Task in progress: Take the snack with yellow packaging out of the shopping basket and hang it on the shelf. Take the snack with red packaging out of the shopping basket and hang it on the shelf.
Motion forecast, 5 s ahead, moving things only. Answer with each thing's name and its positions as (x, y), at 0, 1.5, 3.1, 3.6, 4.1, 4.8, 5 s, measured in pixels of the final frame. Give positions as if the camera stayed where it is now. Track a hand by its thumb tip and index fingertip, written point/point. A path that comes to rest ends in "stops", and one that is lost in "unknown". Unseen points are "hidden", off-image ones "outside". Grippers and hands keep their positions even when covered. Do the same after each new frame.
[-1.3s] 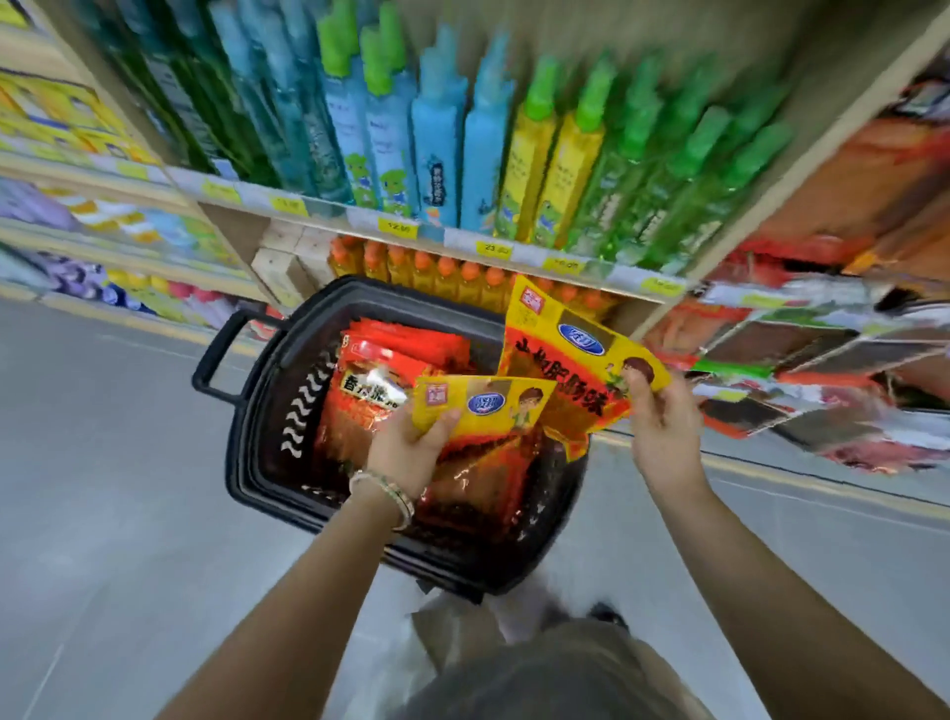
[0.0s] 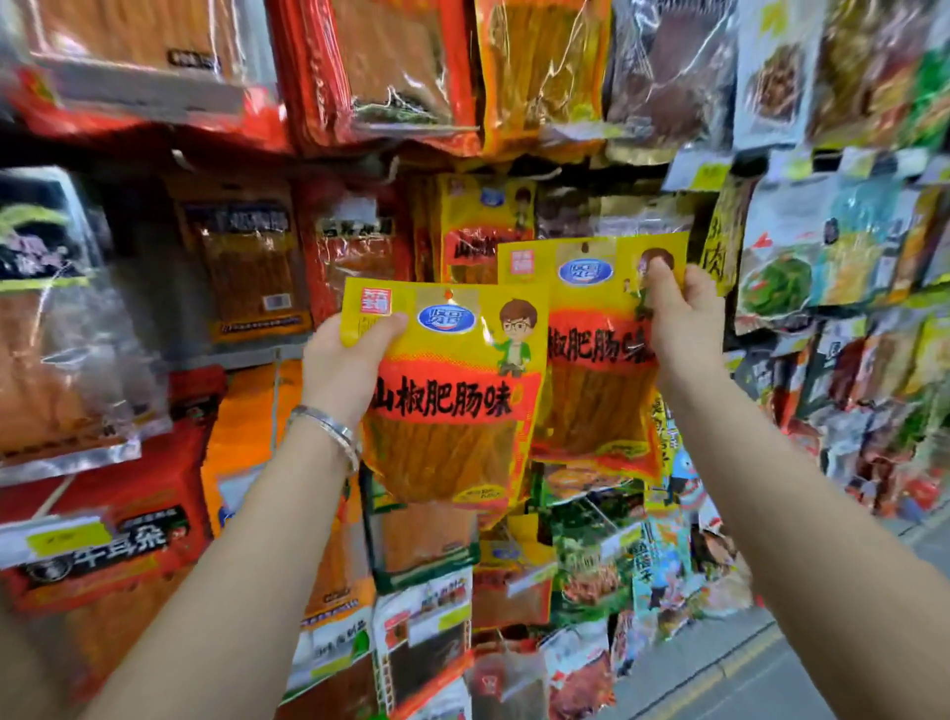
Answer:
yellow snack packet: (594, 356) (559, 185) hidden hidden hidden hidden hidden
yellow snack packet: (441, 393) (540, 298) (532, 264) (528, 267) hidden hidden hidden
left hand: (403, 310)/(401, 314) (500, 223)/(495, 227) (499, 286)/(457, 280) (483, 322)/(467, 312) outside unknown
right hand: (655, 260)/(654, 286) (594, 196)/(603, 185) (529, 319)/(542, 271) (534, 335)/(536, 324) outside outside outside

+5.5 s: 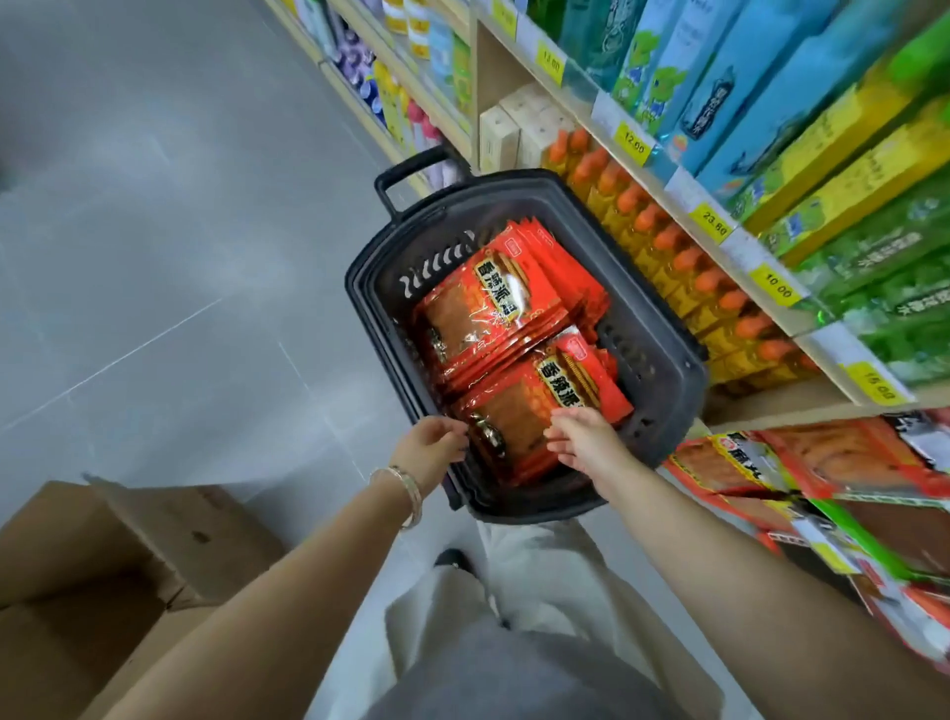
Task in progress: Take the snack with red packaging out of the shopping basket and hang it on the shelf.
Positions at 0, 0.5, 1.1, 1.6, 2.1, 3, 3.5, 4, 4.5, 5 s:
red snack packet: (478, 309) (483, 302) (529, 327) (456, 281) (459, 295) (749, 391) outside hidden hidden hidden
red snack packet: hidden hidden (467, 262) (467, 262) (526, 286) outside hidden hidden hidden hidden
left hand: (453, 434)/(465, 432) (445, 343)/(452, 342) (457, 305)/(453, 296) (438, 259)/(427, 269) (436, 271)/(426, 281) (737, 370)/(702, 402) unknown
right hand: (555, 417)/(548, 412) (515, 321)/(515, 330) (572, 336)/(570, 342) (553, 329)/(546, 339) (536, 324)/(536, 336) outside unknown

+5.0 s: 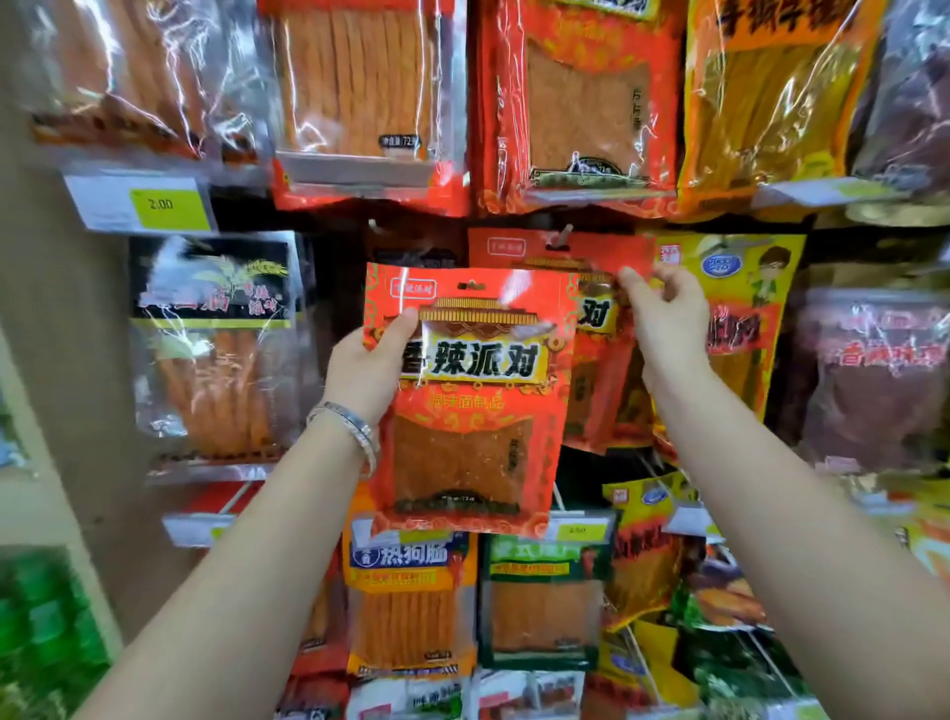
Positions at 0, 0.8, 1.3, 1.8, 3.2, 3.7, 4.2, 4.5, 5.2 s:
red snack packet: (472, 398) (588, 341) (560, 347) (540, 334) hidden hidden hidden hidden hidden
left hand: (419, 305)/(424, 339) (536, 269)/(525, 184) (507, 340)/(494, 276) (490, 410)/(476, 347) outside unknown
right hand: (621, 265)/(641, 272) (653, 217)/(645, 232) (629, 278)/(668, 261) (564, 393)/(572, 330) outside outside outside outside outside

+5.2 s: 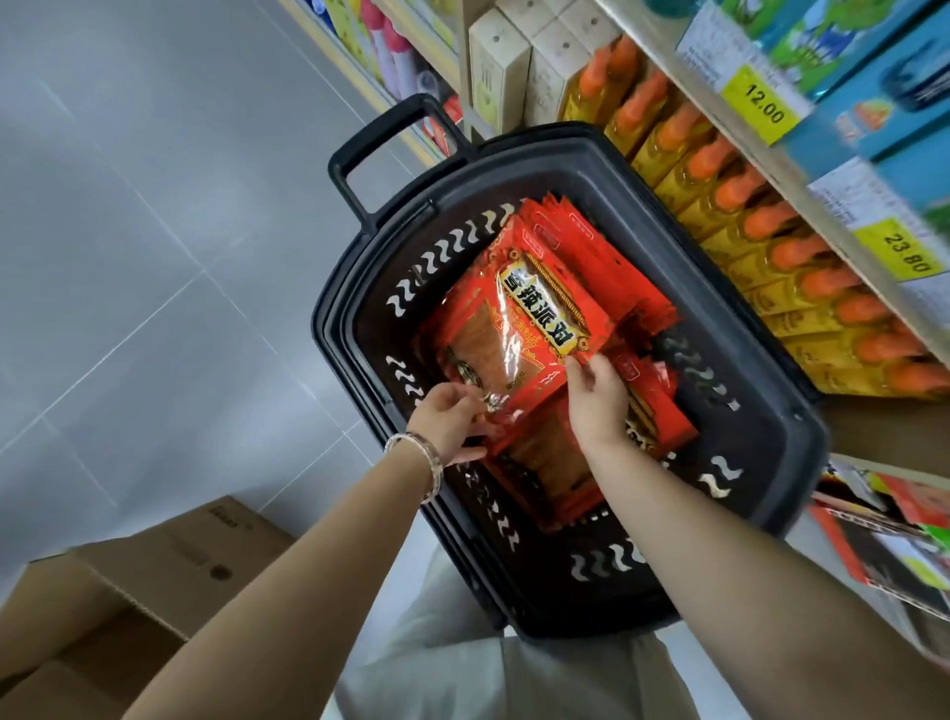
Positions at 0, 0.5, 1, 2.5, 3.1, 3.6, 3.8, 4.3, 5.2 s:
red snack packet: (517, 327) (523, 355) (458, 348) hidden hidden hidden hidden hidden hidden
left hand: (477, 398)/(480, 392) (494, 333)/(478, 331) (439, 323)/(436, 324) unknown
right hand: (570, 356)/(569, 374) (602, 348)/(593, 342) (569, 324)/(576, 347) unknown

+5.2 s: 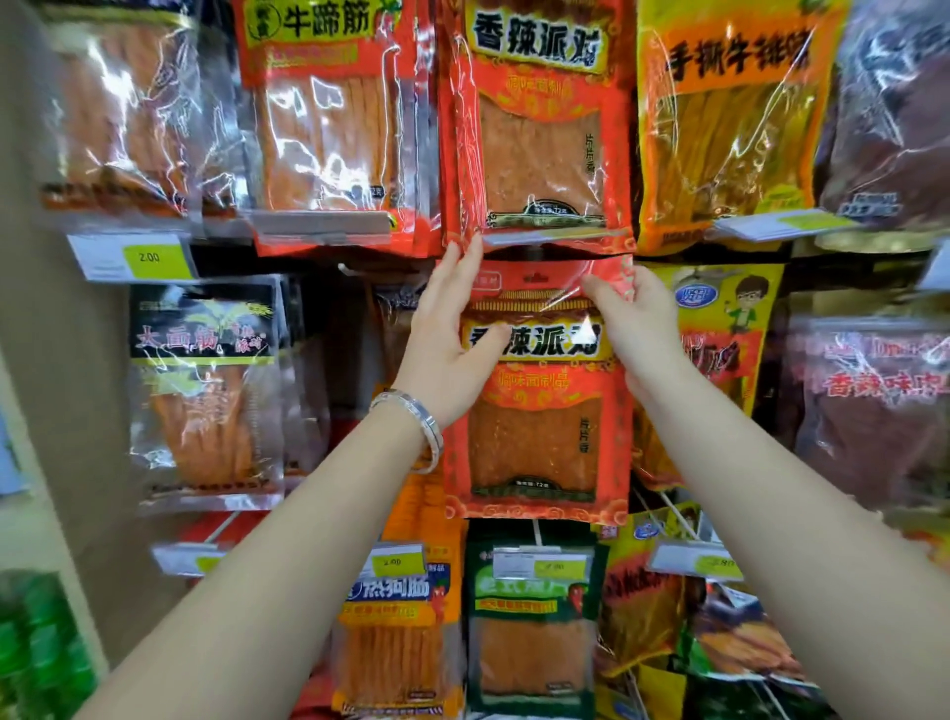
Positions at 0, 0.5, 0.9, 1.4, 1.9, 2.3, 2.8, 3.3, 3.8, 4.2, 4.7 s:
red snack packet: (542, 389) (549, 386) (540, 384) (513, 358) (492, 336) (429, 385) stops
left hand: (504, 322)/(478, 230) (504, 317)/(478, 233) (498, 349)/(473, 263) (487, 422)/(478, 353) (482, 403)/(471, 349) (435, 474)/(449, 461) outside unknown
right hand: (580, 270)/(586, 280) (582, 259)/(586, 261) (576, 297)/(600, 286) (537, 412)/(539, 367) (529, 392)/(533, 351) (499, 468)/(496, 462) outside outside outside outside outside

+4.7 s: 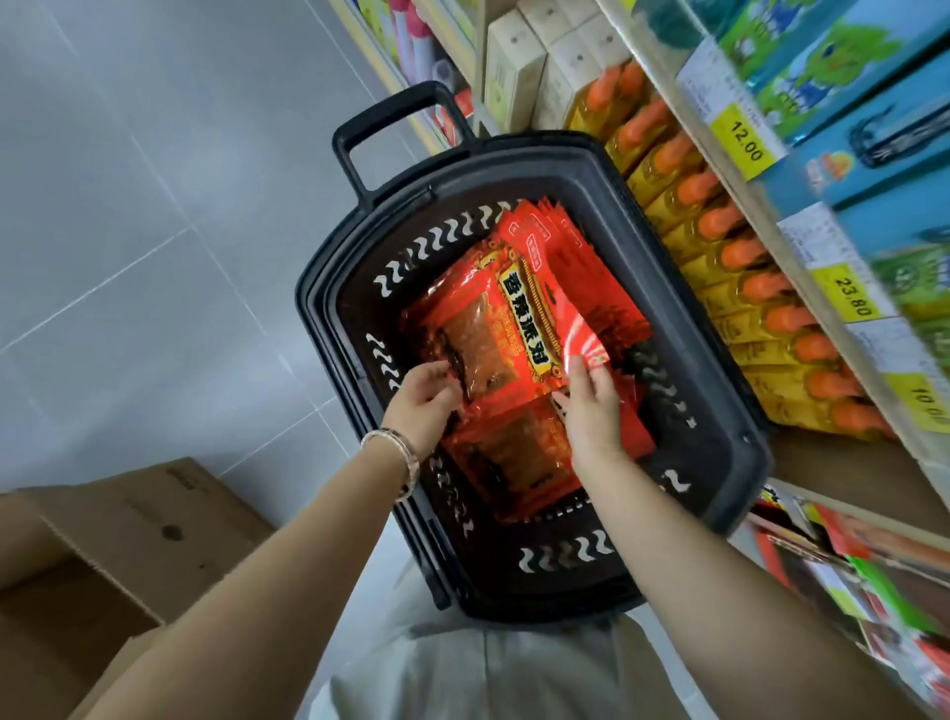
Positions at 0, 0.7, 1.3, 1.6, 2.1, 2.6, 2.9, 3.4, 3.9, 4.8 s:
red snack packet: (502, 330) (479, 429) (495, 432) (523, 459) (895, 694) hidden hidden hidden hidden hidden
red snack packet: (534, 442) (570, 431) (581, 439) (629, 483) outside hidden hidden hidden hidden hidden
left hand: (456, 383)/(451, 361) (461, 371)/(445, 376) (479, 372)/(465, 388) (494, 417)/(473, 435) outside unknown
right hand: (569, 358)/(558, 361) (628, 426)/(619, 433) (619, 441)/(608, 447) (673, 498)/(656, 505) outside unknown

